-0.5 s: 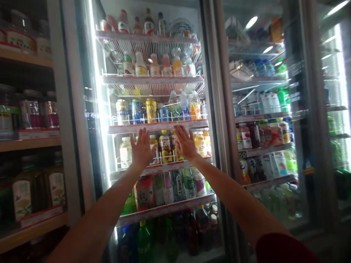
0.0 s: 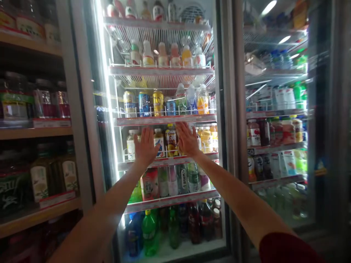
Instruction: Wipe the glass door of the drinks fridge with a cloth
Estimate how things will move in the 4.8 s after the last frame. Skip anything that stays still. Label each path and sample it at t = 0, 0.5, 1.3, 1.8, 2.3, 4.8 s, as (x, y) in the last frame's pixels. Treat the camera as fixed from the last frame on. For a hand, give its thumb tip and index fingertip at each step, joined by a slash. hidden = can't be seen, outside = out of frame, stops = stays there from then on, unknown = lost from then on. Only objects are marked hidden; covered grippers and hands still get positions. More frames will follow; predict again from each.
small grey cloth: (184, 131) (181, 132) (155, 138) (144, 138) (121, 138) hidden
left hand: (158, 143)/(153, 129) (152, 147)/(145, 134) (133, 154)/(127, 140) (120, 159)/(113, 145) (101, 168)/(92, 154) outside/(227, 226)
right hand: (182, 138)/(177, 125) (180, 141)/(176, 129) (158, 149)/(148, 136) (144, 149)/(133, 136) (122, 150)/(109, 140) unknown

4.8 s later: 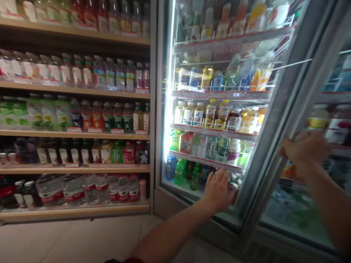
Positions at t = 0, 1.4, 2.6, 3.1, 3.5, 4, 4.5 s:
small grey cloth: hidden outside hidden (141, 112) outside (47, 144) (131, 116)
glass fridge door: (214, 91) hidden (95, 106) (94, 97) (93, 87) (100, 83) (89, 82)

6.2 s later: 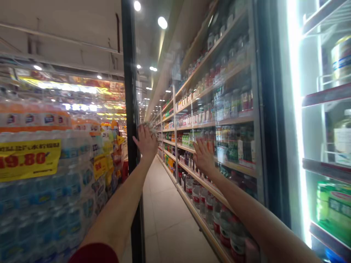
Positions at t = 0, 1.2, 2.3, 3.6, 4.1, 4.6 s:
small grey cloth: (148, 131) (170, 133) (233, 125) (215, 133) (204, 141) (193, 146)
left hand: (152, 134)/(147, 125) (163, 152)/(158, 140) (205, 146)/(204, 134) (188, 155)/(185, 142) (188, 155)/(184, 141) (183, 158)/(180, 145)
right hand: (195, 153)/(192, 143) (172, 140)/(166, 133) (233, 133)/(233, 120) (212, 143)/(208, 132) (203, 152)/(200, 141) (196, 156)/(189, 147)

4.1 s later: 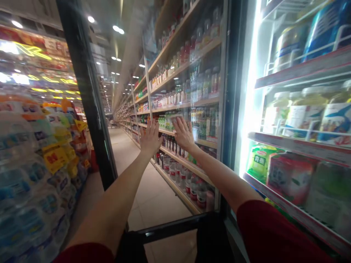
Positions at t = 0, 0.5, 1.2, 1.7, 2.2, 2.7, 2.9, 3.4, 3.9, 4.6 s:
small grey cloth: (177, 122) (166, 127) (166, 118) (180, 124) (195, 129) (194, 129) (206, 125) (182, 127) (170, 128) (143, 130)
left hand: (162, 137)/(158, 123) (157, 140)/(153, 127) (146, 143)/(141, 132) (163, 143)/(160, 131) (186, 143)/(186, 131) (184, 144)/(185, 132) (181, 144)/(181, 132) (162, 144)/(159, 133) (174, 139)/(174, 126) (154, 141)/(152, 132)
right hand: (176, 133)/(173, 123) (170, 137)/(162, 129) (163, 128)/(157, 117) (181, 133)/(176, 124) (197, 137)/(193, 127) (196, 139)/(190, 130) (200, 134)/(200, 123) (180, 137)/(177, 126) (169, 138)/(168, 127) (173, 143)/(171, 132)

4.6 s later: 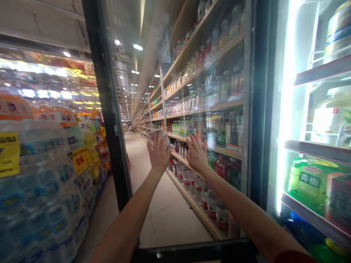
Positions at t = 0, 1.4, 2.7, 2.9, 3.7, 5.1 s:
small grey cloth: (157, 136) (133, 133) (199, 120) (195, 129) (237, 141) (188, 142)
left hand: (169, 147)/(166, 137) (148, 138)/(140, 129) (167, 148)/(159, 135) (182, 148)/(177, 134) (204, 158)/(202, 144) (154, 169)/(146, 156)
right hand: (188, 150)/(186, 138) (189, 148)/(184, 135) (192, 132)/(191, 121) (192, 140)/(187, 130) (226, 149)/(230, 136) (182, 155)/(178, 144)

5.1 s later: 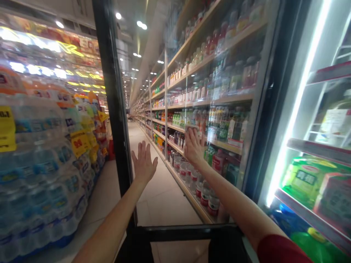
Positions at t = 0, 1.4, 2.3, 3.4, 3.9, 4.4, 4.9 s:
small grey cloth: (192, 134) (180, 153) (237, 168) (203, 147) (184, 149) (178, 157) (149, 163)
left hand: (156, 157)/(149, 144) (166, 168)/(162, 155) (212, 182)/(215, 169) (179, 176)/(180, 162) (163, 169)/(159, 156) (186, 166)/(183, 154) (155, 172)/(152, 162)
right hand: (185, 145)/(182, 135) (179, 163)/(173, 155) (228, 174)/(232, 162) (198, 162)/(194, 151) (182, 159)/(177, 151) (190, 172)/(186, 165) (181, 169)/(178, 159)

